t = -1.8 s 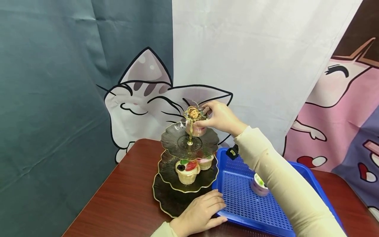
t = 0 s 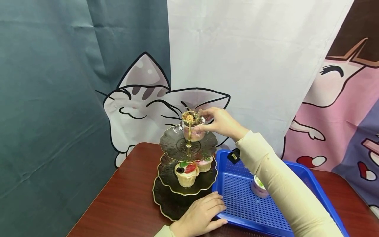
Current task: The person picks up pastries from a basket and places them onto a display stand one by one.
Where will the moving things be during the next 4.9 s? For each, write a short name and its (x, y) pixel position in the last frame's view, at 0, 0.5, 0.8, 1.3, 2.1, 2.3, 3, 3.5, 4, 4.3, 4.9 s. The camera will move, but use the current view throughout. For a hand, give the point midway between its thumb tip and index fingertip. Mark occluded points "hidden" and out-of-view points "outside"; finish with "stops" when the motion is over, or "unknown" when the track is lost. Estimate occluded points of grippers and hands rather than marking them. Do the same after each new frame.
right hand: (197, 122) (204, 122) (212, 125) (225, 133) (240, 152) (245, 155) (255, 168) (261, 175) (264, 179) (264, 180) (263, 182)

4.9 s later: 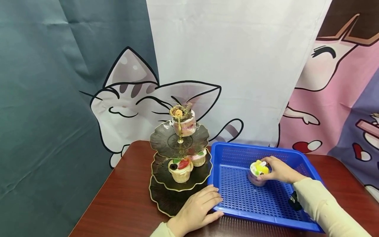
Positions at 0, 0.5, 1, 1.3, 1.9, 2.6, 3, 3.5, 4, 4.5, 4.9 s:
dessert cup with yellow fruit and blueberry: (258, 174) (258, 174) (258, 174) (258, 174) (258, 171) (254, 165) (251, 162) (246, 159) (243, 157) (241, 152) (236, 147)
right hand: (259, 172) (260, 174) (259, 174) (259, 174) (259, 169) (256, 163) (252, 161) (248, 158) (244, 155) (242, 149) (239, 144)

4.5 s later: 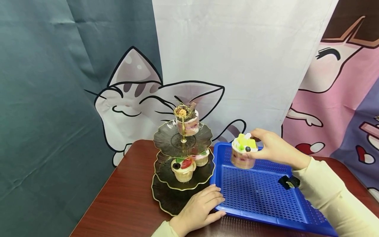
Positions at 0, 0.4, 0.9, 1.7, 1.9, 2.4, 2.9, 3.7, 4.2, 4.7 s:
dessert cup with yellow fruit and blueberry: (244, 152) (240, 147) (234, 139) (215, 129) (207, 129) (198, 132) (194, 136) (194, 136) (192, 137) (191, 139)
right hand: (245, 150) (242, 144) (237, 137) (217, 125) (209, 126) (198, 130) (195, 132) stops

